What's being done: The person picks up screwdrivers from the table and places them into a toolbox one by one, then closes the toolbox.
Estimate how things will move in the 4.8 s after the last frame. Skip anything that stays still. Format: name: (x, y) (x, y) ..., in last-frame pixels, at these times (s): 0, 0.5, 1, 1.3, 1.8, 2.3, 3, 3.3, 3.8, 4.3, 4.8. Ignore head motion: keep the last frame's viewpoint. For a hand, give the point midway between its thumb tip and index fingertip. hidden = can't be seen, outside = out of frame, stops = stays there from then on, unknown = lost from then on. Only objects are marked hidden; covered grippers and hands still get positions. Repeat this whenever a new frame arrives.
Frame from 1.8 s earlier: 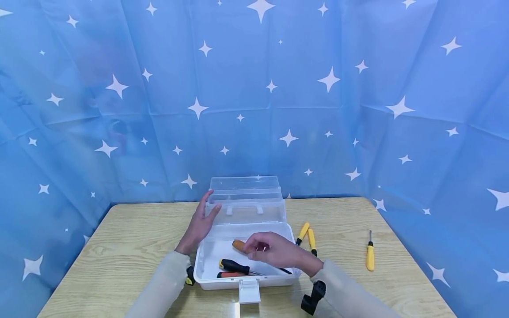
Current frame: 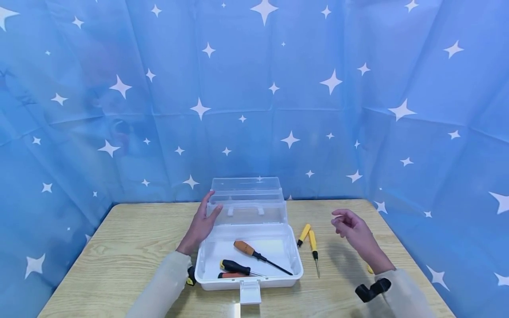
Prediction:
yellow-handled screwdriver: (370, 269) (370, 269) (370, 269) (370, 269) (370, 253) (370, 253) (371, 253) (368, 249) (369, 248) (367, 244) (363, 241)
right hand: (340, 217) (363, 221) (376, 229) (380, 234) (379, 239) (375, 242) (377, 242) (375, 240) (374, 238) (371, 234) (363, 231)

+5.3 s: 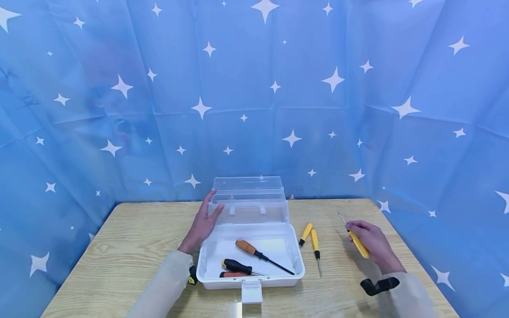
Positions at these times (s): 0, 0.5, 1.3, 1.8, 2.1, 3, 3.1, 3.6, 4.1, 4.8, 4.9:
yellow-handled screwdriver: (354, 237) (348, 229) (340, 215) (331, 210) (323, 206) (302, 198) (299, 197) (287, 194) (277, 190) (263, 191) (262, 192)
right hand: (353, 225) (344, 219) (339, 208) (329, 203) (323, 201) (301, 195) (299, 194) (288, 193) (277, 190) (263, 192) (262, 193)

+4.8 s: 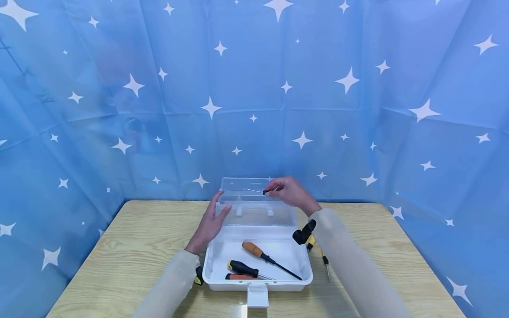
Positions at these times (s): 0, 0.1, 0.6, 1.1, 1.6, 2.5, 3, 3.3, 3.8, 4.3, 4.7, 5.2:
yellow-handled screwdriver: (271, 193) (270, 194) (266, 196) (264, 199) (264, 202) stops
right hand: (272, 194) (270, 195) (266, 196) (265, 199) (265, 201) (264, 202) (264, 202) (264, 202) (265, 201) (267, 199) (269, 196) (269, 195)

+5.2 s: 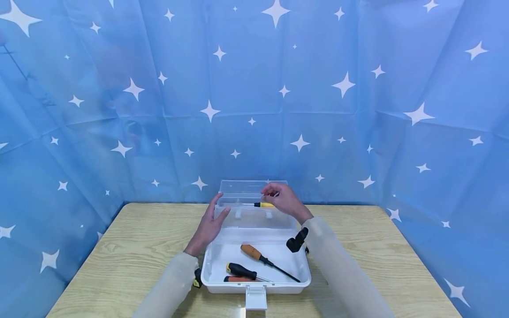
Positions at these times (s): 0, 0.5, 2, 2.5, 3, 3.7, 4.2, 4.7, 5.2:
right hand: (268, 197) (268, 197) (300, 196) (308, 203) (316, 209) (327, 219) (330, 226) (331, 234) (328, 238)

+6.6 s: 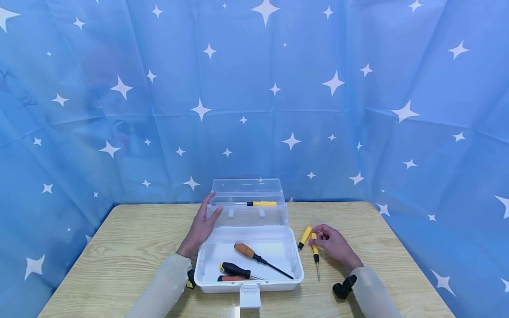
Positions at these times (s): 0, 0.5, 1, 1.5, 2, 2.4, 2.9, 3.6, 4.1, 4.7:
yellow-handled screwdriver: (316, 253) (322, 252) (321, 249) (324, 245) (327, 243) (328, 242) (327, 234) (323, 222) (320, 218) (317, 214)
right hand: (317, 237) (321, 235) (322, 231) (324, 228) (326, 225) (326, 224) (323, 216) (317, 205) (314, 201) (310, 198)

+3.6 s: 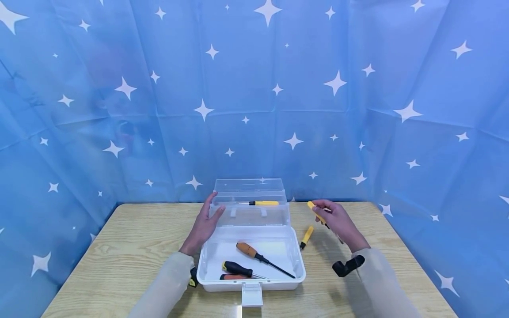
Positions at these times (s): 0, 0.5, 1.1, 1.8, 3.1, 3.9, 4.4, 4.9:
yellow-handled screwdriver: (324, 222) (322, 217) (319, 213) (311, 208) (290, 195) (272, 190) (265, 191) (259, 192)
right hand: (319, 205) (316, 201) (312, 198) (304, 194) (282, 185) (265, 185) (258, 186) (252, 188)

